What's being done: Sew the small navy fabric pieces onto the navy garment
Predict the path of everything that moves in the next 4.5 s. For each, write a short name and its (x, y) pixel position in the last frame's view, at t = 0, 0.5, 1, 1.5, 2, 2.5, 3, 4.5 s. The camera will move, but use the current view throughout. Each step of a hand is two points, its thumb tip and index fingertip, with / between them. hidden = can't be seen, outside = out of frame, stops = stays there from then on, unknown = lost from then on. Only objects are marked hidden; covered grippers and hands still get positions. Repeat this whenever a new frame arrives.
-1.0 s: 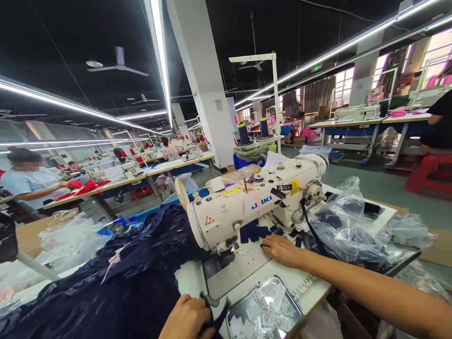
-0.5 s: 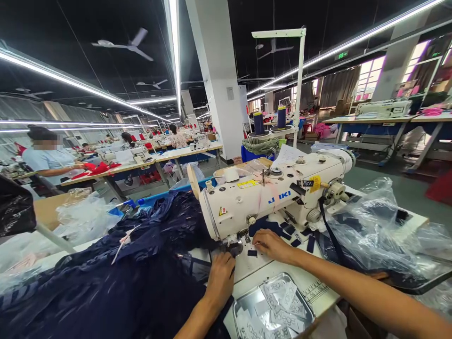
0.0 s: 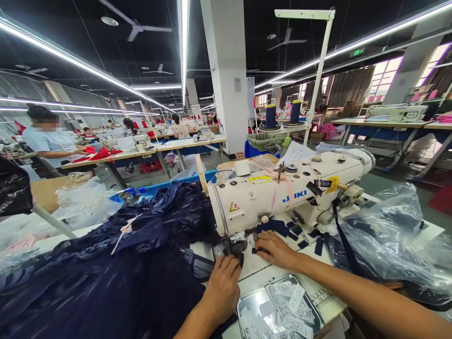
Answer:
navy garment: (159, 287) (151, 292) (143, 297) (145, 298) (146, 295) (150, 293) (151, 294) (148, 289)
small navy fabric piece: (254, 250) (244, 249) (235, 252) (235, 252) (233, 250) (232, 248) stops
left hand: (230, 285)/(244, 273) (231, 284)/(243, 278) (231, 284)/(242, 279) (231, 284)/(243, 277) (232, 274)/(241, 268) (232, 270)/(241, 263) (235, 262)/(241, 257) (224, 272)/(236, 258)
right hand: (257, 251)/(257, 253) (250, 251)/(249, 257) (243, 253)/(244, 260) (244, 256)/(243, 262) (248, 253)/(237, 254) (251, 249)/(236, 250) (251, 247)/(235, 248) (244, 256)/(239, 258)

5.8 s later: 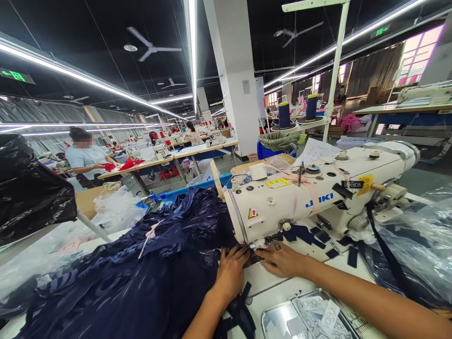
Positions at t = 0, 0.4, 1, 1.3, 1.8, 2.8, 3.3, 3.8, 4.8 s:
navy garment: (169, 287) (168, 289) (170, 282) (171, 284) (173, 288) (160, 291) (169, 288) (192, 248) (178, 297)
left hand: (235, 270)/(251, 255) (241, 262)/(243, 258) (240, 260)/(245, 251) (241, 258)/(245, 250) (244, 253)/(247, 249) (226, 287)/(236, 283) (233, 294)/(241, 287) (250, 265)/(256, 272) (251, 294)/(265, 281)
right hand: (264, 263)/(254, 255) (256, 244)/(256, 248) (260, 250)/(261, 252) stops

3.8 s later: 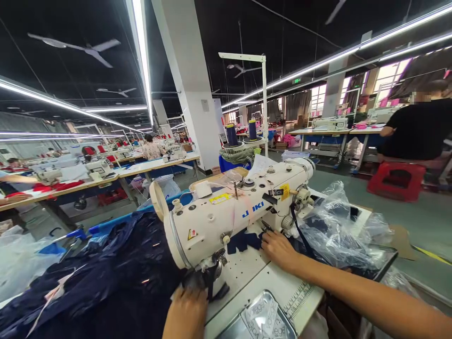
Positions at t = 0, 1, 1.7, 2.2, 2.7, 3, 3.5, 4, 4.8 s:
navy garment: (124, 301) outside outside outside outside outside outside outside outside
small navy fabric piece: hidden (218, 280) (207, 284) (206, 284) (204, 286) (205, 283) stops
left hand: (201, 298)/(209, 304) (201, 335)/(217, 311) outside/(216, 319) outside/(216, 318) (206, 318)/(219, 300) (206, 312)/(219, 296) (207, 301)/(219, 291) (202, 307)/(218, 289) (192, 313)/(212, 295)
right hand: (264, 247)/(265, 253) (223, 286)/(224, 288) (212, 283)/(211, 288) (216, 287)/(213, 291) (225, 278)/(211, 285) (223, 276)/(209, 284) (223, 274)/(209, 282) (218, 276)/(212, 280) (220, 289)/(211, 292)

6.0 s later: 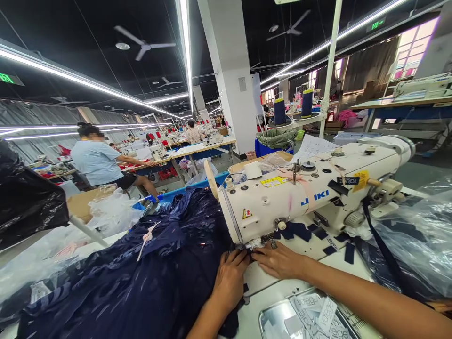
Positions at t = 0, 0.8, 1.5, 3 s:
navy garment: (166, 287) (165, 287) (165, 288) (149, 300)
left hand: (235, 275)/(252, 259) (239, 262)/(241, 252) (241, 264)/(244, 251) (219, 278)/(229, 269)

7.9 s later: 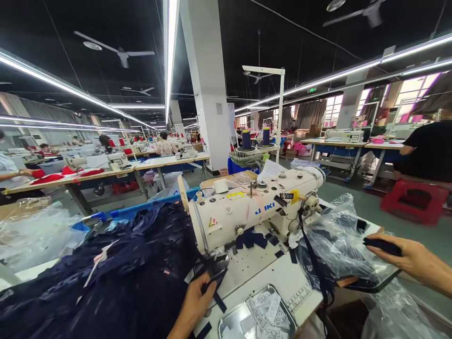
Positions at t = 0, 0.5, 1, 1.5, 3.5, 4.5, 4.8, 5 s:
navy garment: (145, 297) (132, 315) (135, 313) (129, 322) (132, 327) stops
bunch of small navy fabric pieces: (382, 246) (251, 243) (249, 247) (256, 247) stops
small navy fabric piece: hidden hidden hidden (230, 260) (221, 268) (216, 267) stops
left hand: (219, 281)/(206, 294) (214, 286)/(211, 293) (209, 301)/(224, 293) (211, 309)/(227, 288) (212, 307)/(225, 290) (215, 293)/(225, 283) (215, 288)/(225, 279) (215, 284)/(224, 276)
right hand: (367, 247)/(362, 245) (253, 264)/(248, 261) (257, 261)/(251, 256) (234, 271)/(234, 275) (226, 269)/(224, 272) (233, 267)/(219, 270) (233, 266)/(220, 270) (228, 264)/(218, 269)

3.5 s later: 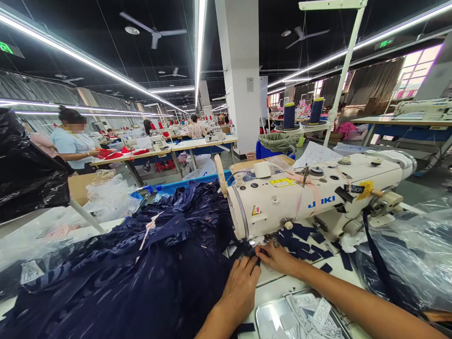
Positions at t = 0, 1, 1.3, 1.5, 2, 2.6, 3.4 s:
navy garment: (177, 284) (176, 283) (176, 285) (177, 283) (169, 275) (168, 278) (170, 274)
left hand: (246, 286)/(259, 273) (248, 274)/(259, 267) (249, 269)/(258, 262) (249, 266)/(258, 259) (235, 266)/(251, 265) (236, 267)/(251, 259) (235, 268)/(251, 260)

